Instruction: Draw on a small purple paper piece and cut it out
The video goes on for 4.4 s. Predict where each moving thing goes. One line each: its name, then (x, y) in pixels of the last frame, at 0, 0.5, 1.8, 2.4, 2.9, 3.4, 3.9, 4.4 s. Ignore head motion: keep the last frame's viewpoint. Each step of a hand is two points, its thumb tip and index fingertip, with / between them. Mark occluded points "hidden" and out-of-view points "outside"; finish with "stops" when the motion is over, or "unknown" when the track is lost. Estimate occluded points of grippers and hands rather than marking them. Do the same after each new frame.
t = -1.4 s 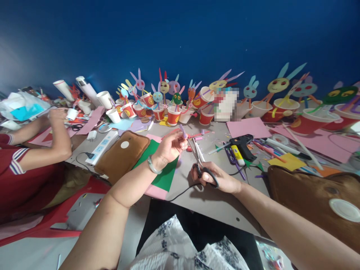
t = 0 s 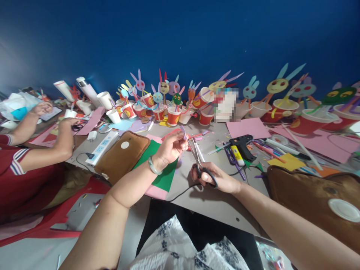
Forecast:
black-handled scissors: (199, 164) (198, 163) (220, 147) (221, 146) (222, 145) (219, 145) (217, 146) (223, 144)
small purple paper piece: (183, 132) (184, 132) (202, 157) (204, 158) (204, 159) (201, 156) (198, 150) (203, 157)
left hand: (184, 133)/(182, 137) (187, 133)/(183, 136) (204, 158)/(201, 159) (209, 161)/(202, 162) (206, 160)/(200, 160) (204, 152)/(196, 154) (203, 151)/(195, 154) (207, 158)/(201, 160)
right hand: (203, 176)/(197, 181) (202, 175)/(197, 181) (203, 153)/(205, 157) (204, 154)/(207, 157) (205, 153)/(208, 157) (205, 151)/(207, 160) (201, 155)/(205, 160) (206, 153)/(209, 159)

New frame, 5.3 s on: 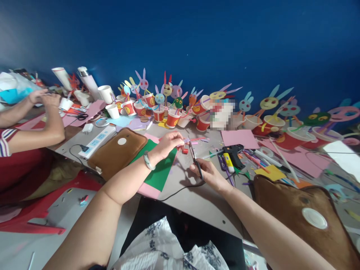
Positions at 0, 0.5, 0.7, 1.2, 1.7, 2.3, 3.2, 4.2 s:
black-handled scissors: (195, 160) (195, 159) (195, 159) (210, 151) (207, 153) (207, 154) (198, 158) (198, 159)
small purple paper piece: (186, 142) (186, 141) (187, 141) (194, 160) (193, 156) (196, 155) (188, 144) (188, 145)
left hand: (184, 142)/(181, 143) (183, 141)/(181, 142) (184, 143)/(182, 143) (194, 162)/(191, 162) (194, 158)/(192, 158) (199, 155)/(194, 155) (186, 143)/(185, 144) (186, 145)/(185, 146)
right hand: (188, 164)/(196, 171) (188, 165)/(197, 172) (189, 165)/(198, 173) (196, 157)/(196, 160) (194, 160)/(196, 164) (193, 161)/(195, 163) (191, 165)/(204, 168) (193, 165)/(210, 168)

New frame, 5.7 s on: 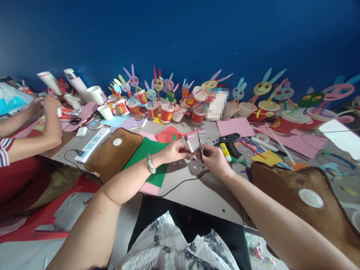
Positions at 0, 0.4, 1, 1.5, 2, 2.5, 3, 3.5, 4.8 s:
black-handled scissors: (200, 147) (201, 146) (201, 147) (200, 147) (202, 146) (201, 146) (195, 150) (192, 153) (191, 153)
small purple paper piece: (192, 155) (191, 151) (190, 148) (190, 147) (190, 147) (191, 148) (186, 140) stops
left hand: (196, 158)/(192, 157) (193, 150)/(188, 152) (194, 149)/(188, 147) (194, 148)/(188, 148) (194, 148)/(188, 148) (195, 149)/(190, 148) (188, 137)/(183, 141) stops
right hand: (194, 153)/(197, 156) (193, 153)/(197, 156) (190, 155)/(194, 157) (190, 153)/(192, 156) (190, 153)/(193, 157) (190, 154)/(194, 156) (185, 159)/(192, 159) (182, 162)/(191, 163) (185, 159)/(191, 164)

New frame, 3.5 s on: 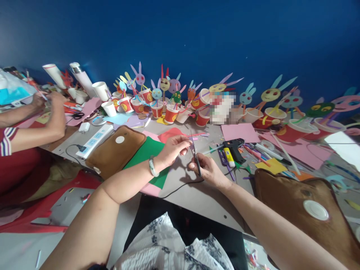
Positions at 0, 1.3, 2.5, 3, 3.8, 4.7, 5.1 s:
black-handled scissors: (196, 155) (196, 155) (197, 155) (197, 155) (216, 144) (210, 148) (209, 148)
small purple paper piece: (191, 141) (191, 141) (190, 142) (190, 142) (198, 154) (195, 161) (198, 158)
left hand: (192, 142)/(189, 144) (193, 142)/(189, 144) (191, 140)/(188, 142) (190, 141)/(186, 142) (199, 152)/(194, 154) (202, 153)/(197, 160) (203, 161)/(197, 160)
right hand: (186, 165)/(194, 166) (189, 161)/(195, 167) (189, 160)/(199, 166) (189, 160)/(200, 165) (203, 151)/(202, 154) (200, 159)/(202, 160) (198, 158)/(202, 159)

